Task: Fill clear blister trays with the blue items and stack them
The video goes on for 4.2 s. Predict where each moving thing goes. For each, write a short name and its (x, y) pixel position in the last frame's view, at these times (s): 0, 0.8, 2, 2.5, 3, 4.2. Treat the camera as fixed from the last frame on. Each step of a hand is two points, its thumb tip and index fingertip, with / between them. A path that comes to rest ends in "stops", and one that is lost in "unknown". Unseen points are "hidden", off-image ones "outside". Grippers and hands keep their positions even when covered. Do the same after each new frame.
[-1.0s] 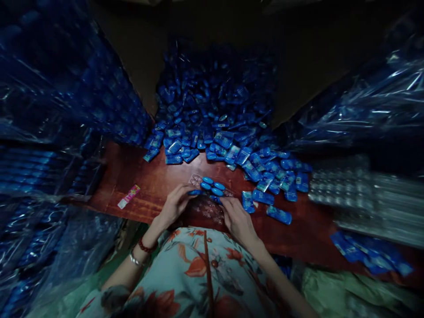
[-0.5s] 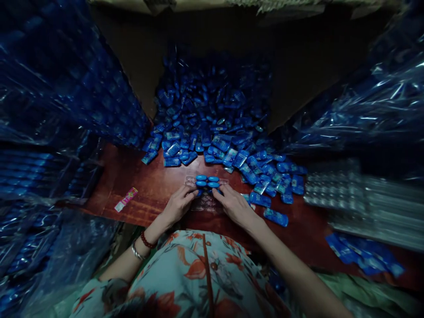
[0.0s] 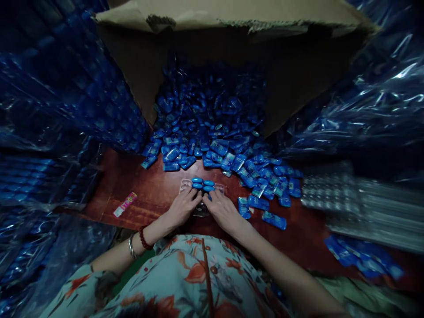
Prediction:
small blue packet: (197, 192) (187, 186) stops
small blue packet: (208, 193) (199, 186) stops
small blue packet: (187, 163) (169, 158) (190, 195) (191, 191) (191, 191) (185, 196)
small blue packet: (244, 208) (243, 205) (214, 201) (213, 193) (209, 188) (200, 196)
small blue packet: (258, 203) (258, 203) (258, 203) (258, 203) (258, 203) (237, 201)
left hand: (197, 200)/(204, 195) (174, 173)/(175, 163) (187, 200)/(191, 196) (187, 200)/(197, 194) (187, 200)/(194, 194) (186, 161)/(188, 155)
right hand: (209, 202)/(203, 198) (252, 219)/(238, 201) (213, 206)/(215, 203) (213, 195)/(215, 183) (214, 193)/(212, 185) (235, 200)/(237, 192)

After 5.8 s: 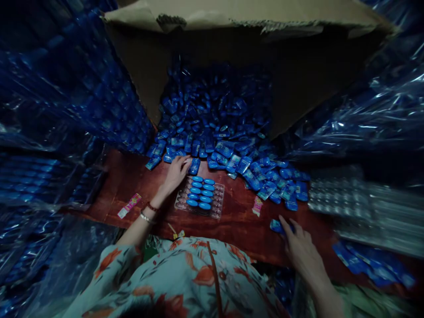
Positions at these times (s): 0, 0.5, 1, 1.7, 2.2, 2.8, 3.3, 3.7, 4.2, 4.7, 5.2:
small blue packet: (194, 166) (184, 171) (166, 181) (167, 211) (192, 216) (190, 213) (187, 219) stops
small blue packet: (280, 227) (237, 206) (234, 206) (227, 212) (208, 215) (204, 214) (203, 219) stops
small blue packet: hidden hidden hidden hidden hidden hidden (211, 161) (210, 159) (201, 159) (183, 181) (186, 184)
small blue packet: hidden hidden hidden hidden hidden hidden (227, 161) (229, 158) (237, 182) (220, 188) (220, 186)
left hand: (190, 164)/(191, 158) (188, 173)/(186, 166) (165, 188)/(158, 179) (164, 215)/(166, 208) (189, 223)/(196, 213) (185, 210)/(192, 202) (208, 167)/(218, 160) (209, 166)/(216, 156) (201, 161)/(205, 153) (184, 182)/(188, 178) (187, 185)/(192, 186)
right hand: (285, 234)/(278, 216) (235, 209)/(238, 202) (236, 210)/(243, 205) (234, 216)/(233, 206) (220, 223)/(204, 216) (219, 209)/(211, 198) (234, 169)/(225, 161) (231, 164)/(227, 155) (240, 183)/(238, 178) (227, 190)/(221, 183) (226, 190)/(216, 185)

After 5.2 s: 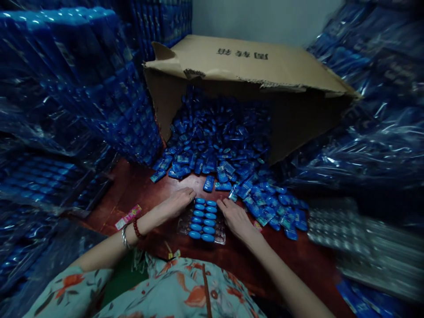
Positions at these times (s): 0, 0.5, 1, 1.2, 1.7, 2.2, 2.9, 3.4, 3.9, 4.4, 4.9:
small blue packet: hidden (209, 182) (177, 184) (169, 200) (183, 208) (187, 207) (183, 205) stops
small blue packet: hidden (220, 184) (243, 221) (230, 218) (221, 217) (220, 214) stops
small blue packet: hidden hidden hidden hidden (213, 183) (213, 183) (213, 183) (202, 180) (166, 214) (180, 213) (181, 209)
small blue packet: hidden hidden hidden hidden hidden hidden (242, 189) (240, 225) (218, 222) (216, 218) (216, 215)
left hand: (189, 200)/(194, 203) (208, 187)/(212, 180) (178, 188)/(182, 178) (166, 201)/(159, 191) (177, 214)/(187, 206) (182, 217)/(189, 214) (205, 188)/(208, 184) (198, 183)/(206, 178) (158, 216)/(164, 208) (174, 221)/(184, 213) (176, 204)/(185, 197)
right hand: (226, 210)/(217, 204) (228, 189)/(220, 181) (249, 224)/(246, 217) (236, 226)/(233, 217) (229, 222)/(218, 220) (223, 220)/(214, 215) (240, 190)/(246, 182) (243, 224)/(240, 217) (225, 230)/(214, 220) (226, 227)/(213, 215) (243, 203)/(238, 195)

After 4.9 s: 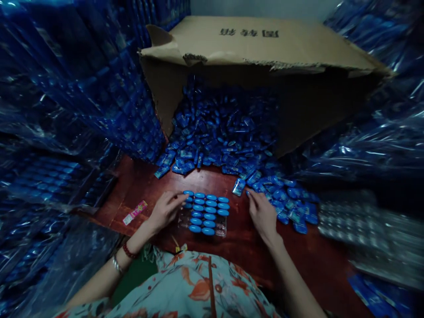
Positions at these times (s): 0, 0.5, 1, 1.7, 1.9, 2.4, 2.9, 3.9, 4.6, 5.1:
small blue packet: hidden (190, 164) (173, 212) (183, 211) stops
small blue packet: (239, 186) (237, 192) (231, 220) (222, 216) (222, 214) stops
small blue packet: hidden hidden hidden hidden (160, 172) (160, 168) (154, 207) (183, 213) stops
small blue packet: hidden hidden (176, 172) (176, 172) (176, 172) (170, 172) (189, 168) (220, 219) stops
small blue packet: hidden hidden hidden hidden hidden hidden hidden hidden (168, 151) (162, 212)
small blue packet: hidden hidden hidden hidden hidden hidden hidden (268, 223) (243, 209) (227, 226)
left hand: (181, 199)/(190, 192) (191, 171)/(193, 167) (171, 213)/(166, 209) (182, 215)/(190, 210) (179, 215)/(189, 205) (165, 173)/(162, 165) (161, 209)/(157, 203) (180, 221)/(191, 215) (175, 159)/(172, 148) (163, 211)/(162, 203)
right hand: (250, 197)/(245, 189) (234, 197)/(237, 187) (237, 226)/(234, 219) (227, 223)/(214, 214) (225, 223)/(216, 210) (178, 173)/(171, 169) (188, 171)/(186, 165) (222, 225)/(215, 218) (253, 210)/(239, 203) (234, 231)/(229, 224)

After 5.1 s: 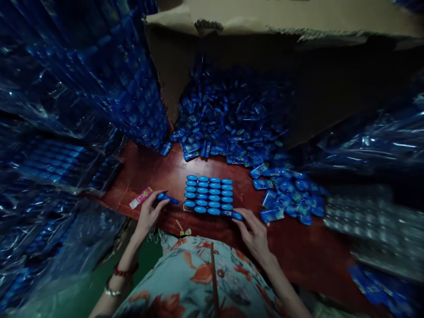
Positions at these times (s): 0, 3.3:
tall stack of filled blue trays: (116, 79) (114, 70)
left hand: (168, 198)/(167, 191) (159, 139)/(118, 135)
right hand: (238, 220)/(234, 213) outside

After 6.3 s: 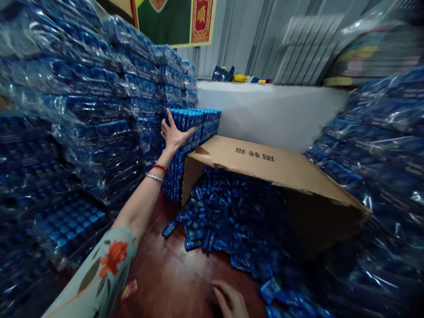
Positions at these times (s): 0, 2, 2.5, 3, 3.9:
tall stack of filled blue trays: (179, 155) (176, 132) stops
heap of small blue packets: (232, 221) hidden hidden (228, 240) (222, 245)

